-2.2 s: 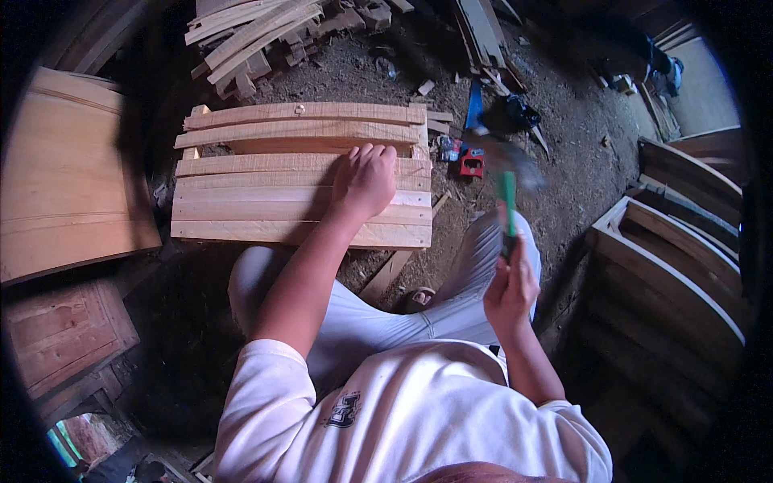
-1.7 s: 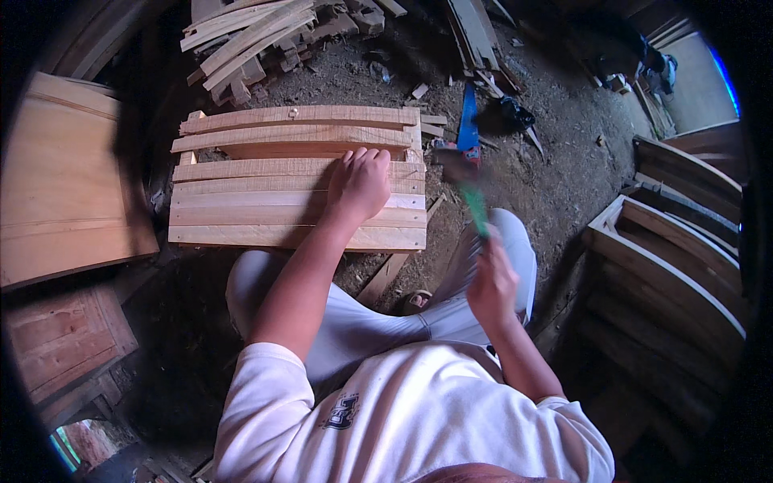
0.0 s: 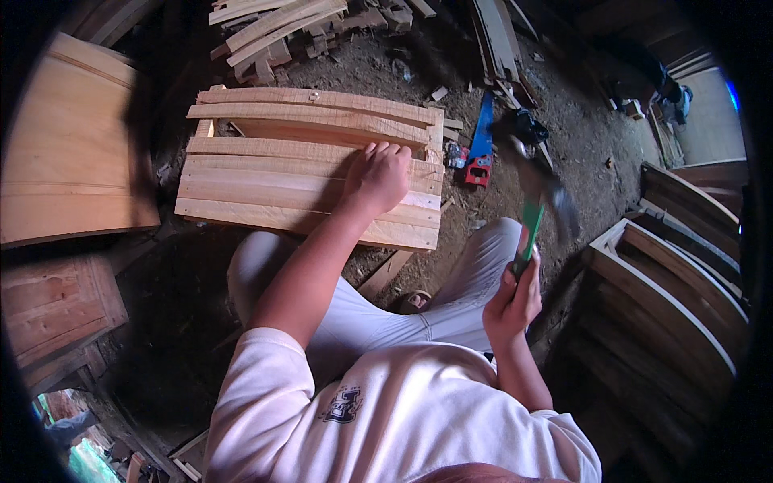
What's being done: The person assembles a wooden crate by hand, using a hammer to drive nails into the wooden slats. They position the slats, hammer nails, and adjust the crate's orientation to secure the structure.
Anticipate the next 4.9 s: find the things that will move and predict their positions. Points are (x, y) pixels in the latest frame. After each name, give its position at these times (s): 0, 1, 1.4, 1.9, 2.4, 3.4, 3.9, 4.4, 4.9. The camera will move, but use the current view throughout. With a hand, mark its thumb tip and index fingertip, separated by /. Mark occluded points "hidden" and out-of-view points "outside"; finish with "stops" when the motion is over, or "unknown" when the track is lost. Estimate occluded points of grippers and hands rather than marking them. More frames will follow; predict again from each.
green-handled claw hammer: (533, 217) (502, 213) (530, 213) (535, 215) (466, 211) (560, 222) (483, 209) (473, 207) (463, 208)
left hand: (400, 163)/(399, 164) (401, 153)/(385, 162) stops
right hand: (510, 274)/(535, 249) (485, 270)/(486, 273) (503, 267)/(511, 256) (496, 268)/(501, 260) (477, 267)/(482, 262) (506, 270)/(510, 265) (483, 266)/(490, 270) (479, 265)/(486, 265) (475, 271)/(481, 270)

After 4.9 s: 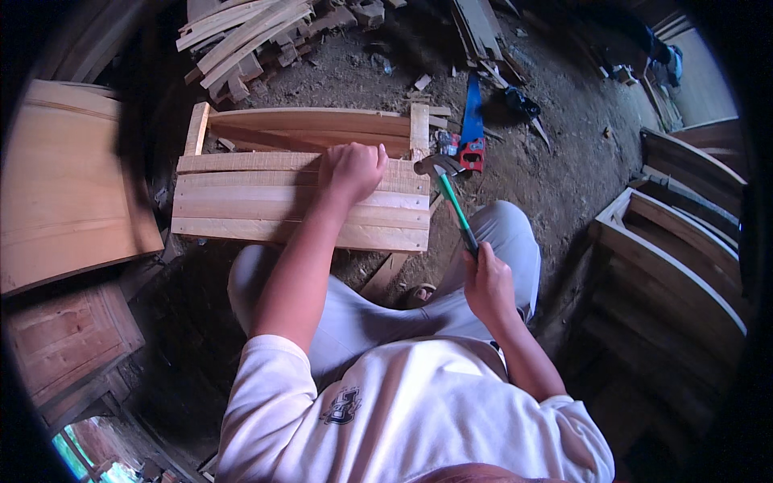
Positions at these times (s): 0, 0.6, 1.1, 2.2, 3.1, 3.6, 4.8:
green-handled claw hammer: (452, 199) (463, 206) (491, 221) (551, 210) (491, 212) stops
slatted wooden crate: (302, 185) (305, 181) (305, 182) (316, 181) (361, 181) (360, 189) (361, 179)
curved wooden slat with a knot: hidden hidden hidden hidden (315, 158) (313, 155) (470, 148)
left hand: (383, 147)/(367, 164) (382, 147)/(366, 165) (383, 147)/(368, 166) (376, 145)/(362, 156) (338, 175)/(331, 156) (349, 192)/(326, 170) (343, 177)/(334, 161)
right hand: (473, 261)/(479, 260) (468, 270)/(481, 271) (479, 276)/(490, 278) (547, 248)/(552, 254) (370, 184)/(369, 175) (371, 207)/(366, 202) (493, 232)/(495, 223)

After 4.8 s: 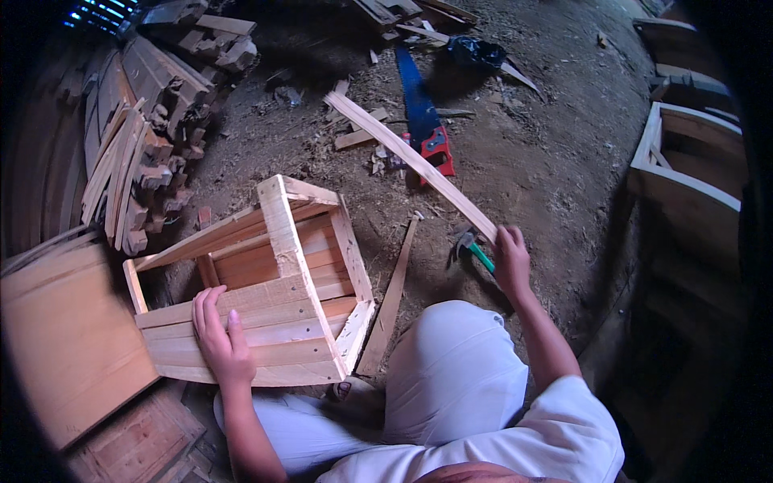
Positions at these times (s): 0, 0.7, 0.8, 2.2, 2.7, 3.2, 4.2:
slatted wooden crate: (260, 296) (260, 275) (253, 280) (257, 278) (222, 318) (213, 314) (256, 268)
curved wooden slat with a knot: (413, 159) (398, 135) stops
black plastic bag: (475, 54) (476, 53) (461, 57) (461, 105) (461, 116) stops
left hand: (233, 311)/(223, 292) (232, 315)/(222, 291) (234, 323)/(222, 301) (229, 318)/(222, 294) (241, 305)/(226, 288) (217, 295)/(192, 280) (212, 344)/(214, 341)
right hand: (497, 243)/(497, 231) (483, 68)/(478, 59) (471, 84)/(468, 79) (470, 118)/(464, 112) (484, 132)/(481, 130) (348, 369)/(350, 369) (378, 195)/(378, 189)

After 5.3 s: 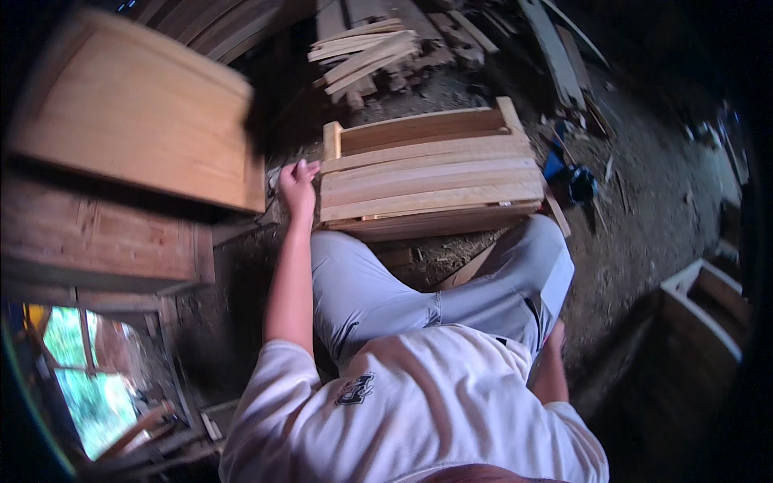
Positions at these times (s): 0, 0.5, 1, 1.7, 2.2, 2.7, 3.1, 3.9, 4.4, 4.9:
green-handled claw hammer: hidden hidden hidden (513, 135) (350, 143) (350, 146) (344, 149) stops
left hand: (300, 161)/(305, 163) (318, 161)/(312, 162) (323, 158)/(317, 160) (325, 160)/(319, 163) (328, 159)/(323, 158) (331, 165)/(329, 167) (327, 164)/(326, 165) (327, 165)/(326, 166) (332, 164)/(331, 166) (333, 167)/(332, 165)
right hand: (549, 316)/(548, 319) (553, 308)/(551, 314) (562, 299)/(560, 306) (513, 185)/(515, 180) (378, 159)/(382, 149) (383, 161)/(388, 156) (381, 162)/(382, 157) stops

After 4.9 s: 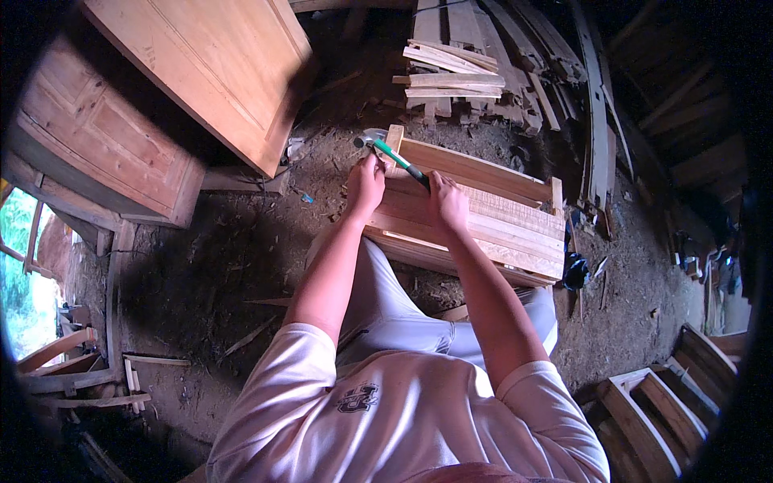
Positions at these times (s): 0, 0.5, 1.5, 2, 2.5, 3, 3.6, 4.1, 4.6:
green-handled claw hammer: (394, 156) (408, 148) (420, 154) (413, 159) (409, 175) (412, 162) (411, 173) (412, 176) (431, 163)
right hand: (433, 185)/(432, 179) (427, 179)/(437, 176) (445, 207)/(445, 187) (439, 214)/(441, 190) (437, 221)/(440, 199) (436, 219)/(439, 195) (436, 228)/(438, 204) (435, 229)/(439, 206) (448, 225)/(454, 200)

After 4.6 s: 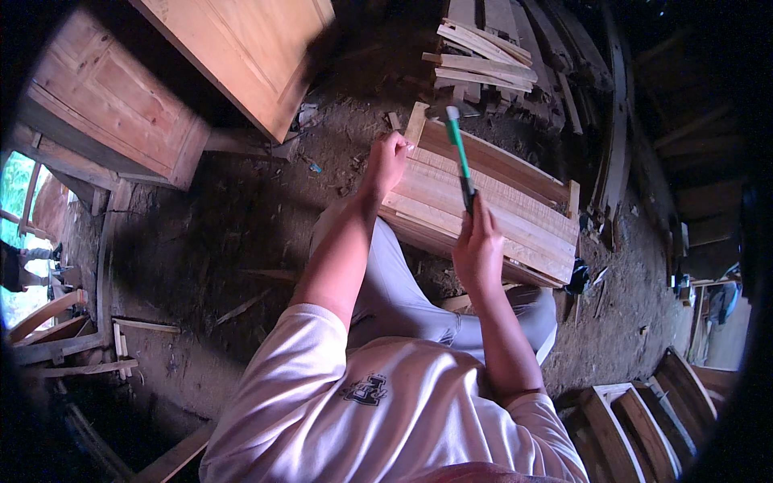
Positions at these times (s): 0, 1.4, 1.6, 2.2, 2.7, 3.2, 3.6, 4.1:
green-handled claw hammer: (460, 150) (447, 131) (436, 154) (455, 131) (451, 154) (427, 158) (429, 156) (437, 141)
left hand: (407, 147)/(405, 145) (460, 186)/(453, 168) (468, 186)/(459, 166) (461, 191)/(451, 173) (469, 191)/(461, 167) (460, 185)/(452, 160) (459, 185)/(451, 167) (457, 182)/(451, 166)
right hand: (469, 216)/(478, 191) (464, 200)/(472, 172) (463, 213)/(467, 188) (468, 202)/(476, 172) (459, 208)/(468, 181) (452, 213)/(457, 194) (456, 209)/(464, 189) (454, 205)/(464, 177)

